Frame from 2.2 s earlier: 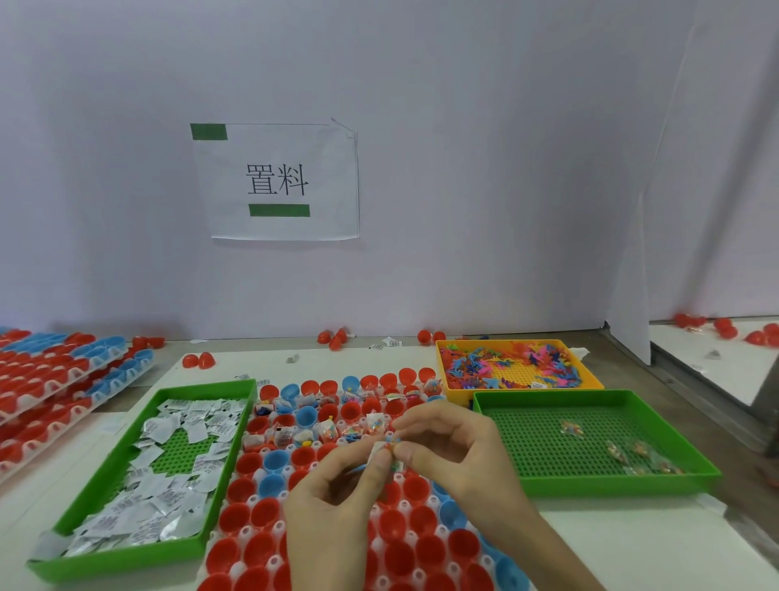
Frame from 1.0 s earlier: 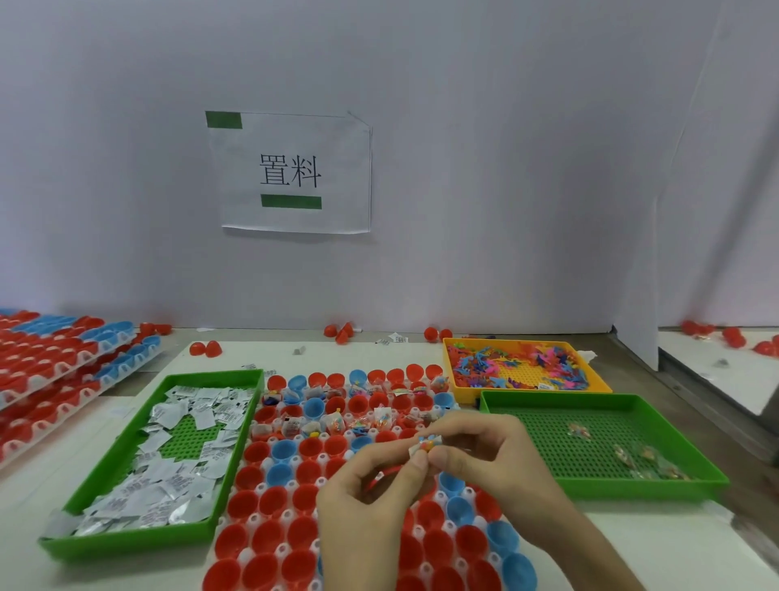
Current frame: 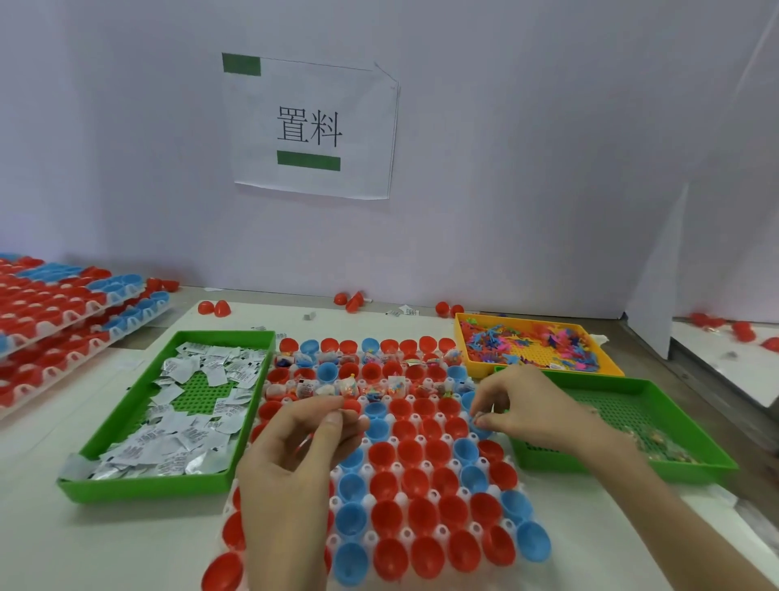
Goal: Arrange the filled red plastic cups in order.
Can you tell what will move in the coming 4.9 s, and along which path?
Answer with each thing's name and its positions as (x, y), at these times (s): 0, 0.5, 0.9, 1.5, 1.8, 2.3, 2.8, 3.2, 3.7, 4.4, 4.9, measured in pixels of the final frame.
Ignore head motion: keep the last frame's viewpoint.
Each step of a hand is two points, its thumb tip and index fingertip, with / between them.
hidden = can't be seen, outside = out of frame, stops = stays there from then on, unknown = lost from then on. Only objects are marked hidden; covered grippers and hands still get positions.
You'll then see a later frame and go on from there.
white paper slip: hidden hidden hidden hidden hidden (204, 382) (237, 380) (290, 421) (362, 445) (371, 439) (353, 440)
small blue plastic toy: hidden hidden hidden hidden (515, 338) (449, 295) (372, 331) (286, 406) hidden hidden hidden
small clear toy packet: (589, 412) (589, 412) (589, 412) (589, 412) (589, 412) (589, 412) (589, 412) (589, 412) (563, 400) (521, 380) (360, 462)
left hand: (335, 416)/(348, 401) (337, 418)/(347, 405) (289, 405)/(305, 393) (236, 406)/(235, 405) (225, 384)/(225, 389) (212, 378)/(211, 377) (256, 370)/(238, 377) (309, 420)/(301, 422) (362, 447)/(362, 443) (371, 438)/(374, 427) (372, 451)/(356, 456)
right hand: (471, 421)/(468, 423) (470, 426)/(465, 422) (495, 365)/(487, 369) (508, 352)/(512, 354) (522, 337)/(520, 339) (452, 286)/(446, 289) (374, 327)/(368, 324) (299, 410)/(289, 402) (473, 381)/(460, 368) (521, 383)/(525, 376) (366, 449)/(366, 442)

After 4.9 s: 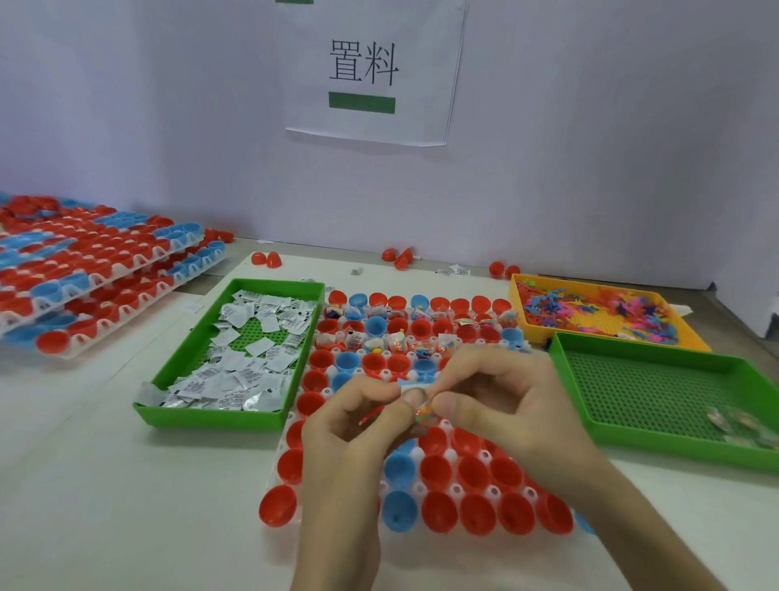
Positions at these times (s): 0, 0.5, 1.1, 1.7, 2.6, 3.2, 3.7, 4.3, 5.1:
white paper slip: (414, 391) (408, 395) (412, 398) (515, 373) (511, 387) (513, 389) (515, 388) (524, 385) (524, 385)
left hand: (435, 403)/(416, 407) (441, 433)/(413, 417) (428, 414)/(420, 407) (353, 382)/(373, 371) (359, 383)/(376, 377) (357, 384)/(375, 377) (312, 380)/(331, 367) (293, 347)/(292, 319) (282, 334)/(286, 328)
right hand: (426, 401)/(428, 394) (422, 397)/(417, 383) (426, 393)/(417, 383) (514, 368)/(506, 363) (502, 384)/(503, 384) (504, 384)/(504, 372) (510, 372)/(511, 366) (547, 311)/(553, 293) (559, 286)/(563, 286)

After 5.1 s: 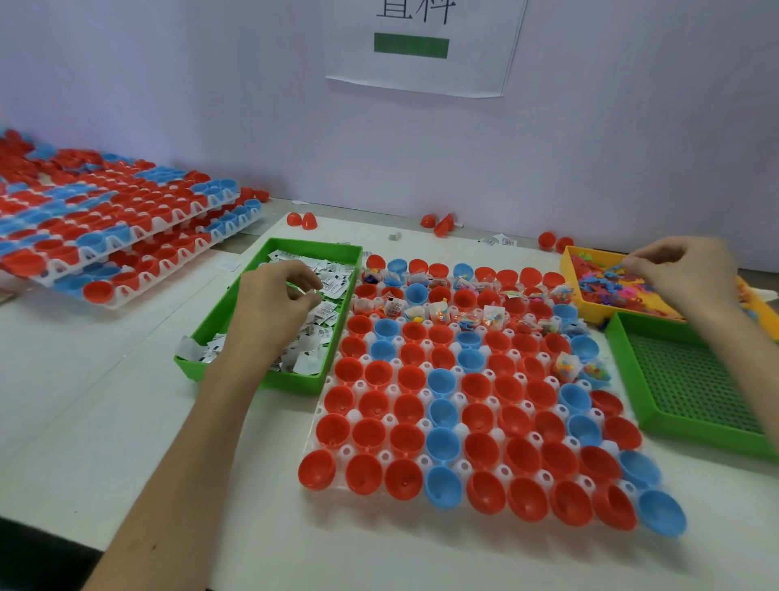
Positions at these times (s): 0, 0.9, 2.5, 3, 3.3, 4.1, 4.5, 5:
white paper slip: (312, 292) (398, 303) hidden hidden hidden (440, 365) (436, 365) (446, 370)
small pink plastic toy: hidden (484, 311) hidden hidden hidden (439, 355) (435, 359) (446, 361)
small clear toy packet: hidden hidden hidden hidden hidden (476, 343) (454, 354) (458, 354)
left hand: (317, 295)/(322, 289) (404, 307)/(398, 293) unknown
right hand: (622, 259)/(627, 260) (489, 316)/(484, 299) unknown

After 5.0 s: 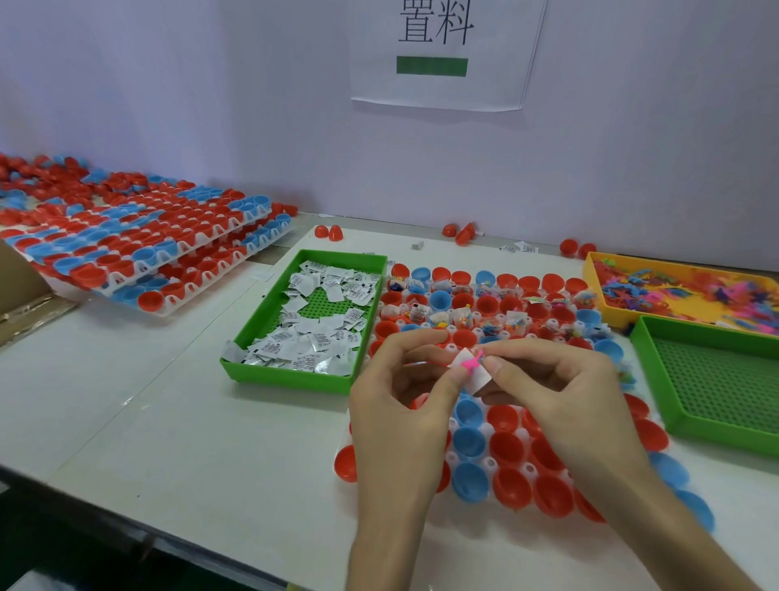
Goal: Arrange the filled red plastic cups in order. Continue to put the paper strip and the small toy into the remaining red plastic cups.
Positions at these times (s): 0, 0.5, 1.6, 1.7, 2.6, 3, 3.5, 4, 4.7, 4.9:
white paper slip: (471, 372) (480, 367) (468, 404) (470, 405) (461, 381) (408, 349) (383, 348) (380, 348) stops
small pink plastic toy: (471, 363) (462, 361) (476, 416) (471, 416) (456, 385) (410, 353) hidden hidden (377, 358) (377, 358)
left hand: (472, 363)/(455, 336) (453, 361)/(440, 348) (469, 410)/(474, 377) (468, 406)/(469, 378) (472, 393)/(474, 371) (410, 341)/(411, 334) (386, 339)/(395, 333) (384, 349)/(391, 344) (347, 301)/(355, 288) (334, 335)/(333, 322)
right hand: (487, 361)/(477, 346) (484, 366)/(481, 348) (479, 408)/(461, 396) (475, 409)/(458, 397) (474, 398)/(467, 374) (494, 373)/(487, 353) (511, 364)/(500, 352) (510, 365)/(500, 354) (663, 362)/(662, 343) (756, 388)/(763, 355)

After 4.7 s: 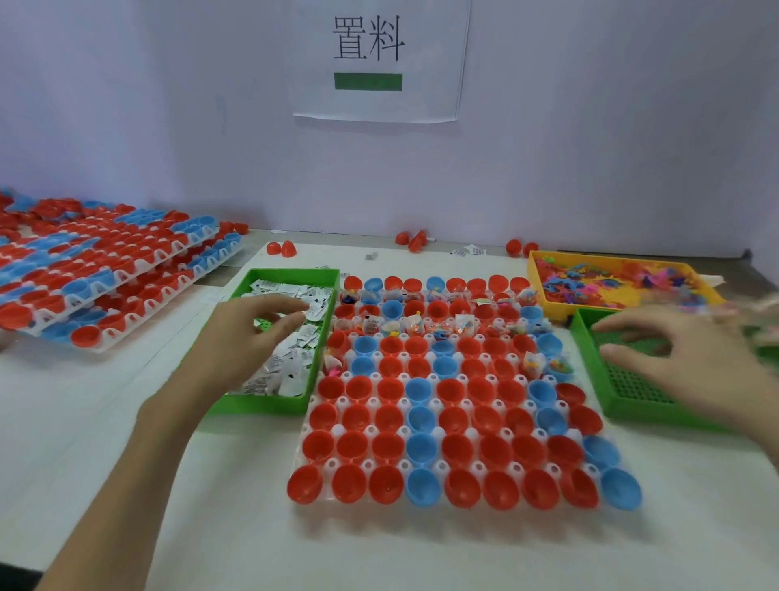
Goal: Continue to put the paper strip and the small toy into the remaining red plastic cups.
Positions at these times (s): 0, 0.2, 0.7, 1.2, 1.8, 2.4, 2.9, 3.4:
bunch of white paper slips: hidden hidden (292, 344) (303, 313) (370, 327) (385, 341) (376, 341) (375, 340)
left hand: (301, 318)/(308, 305) (293, 353)/(292, 340) (288, 348)/(294, 340) (302, 296)/(301, 279) (361, 308)/(355, 299) (250, 321)/(248, 315) (376, 350)/(381, 326) (375, 340)/(375, 327)
right hand: (599, 351)/(595, 334) (682, 366)/(683, 337) (676, 381)/(684, 371) (690, 370)/(690, 353) (710, 363)/(693, 337) (724, 364)/(698, 338) unknown

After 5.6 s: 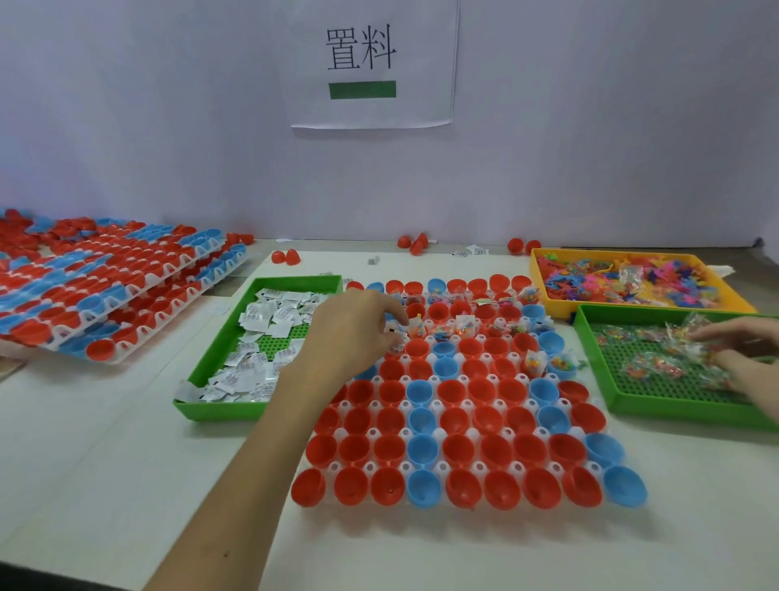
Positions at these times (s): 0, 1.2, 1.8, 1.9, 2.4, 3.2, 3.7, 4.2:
white paper slip: hidden (286, 355) (264, 314) (269, 312) (493, 363) (489, 374) (466, 372) (457, 367)
small clear toy packet: hidden (703, 352) (704, 349) (699, 345) (571, 354) (493, 377) (467, 370) (452, 363)
small blue plastic toy: hidden hidden hidden hidden hidden hidden (579, 287) (573, 261)
left hand: (406, 327)/(410, 315) (291, 353)/(290, 353) (261, 306)/(255, 306) (270, 301)/(257, 297) (511, 370)/(507, 346) (486, 377)/(490, 355) (460, 376)/(470, 357) (457, 377)/(448, 356)
right hand: (717, 357)/(694, 341) (726, 364)/(709, 350) (711, 350)/(706, 342) (703, 347)/(704, 338) (572, 376)/(569, 336) (552, 317)/(554, 327) (581, 296)/(583, 292) (569, 266)/(570, 263)

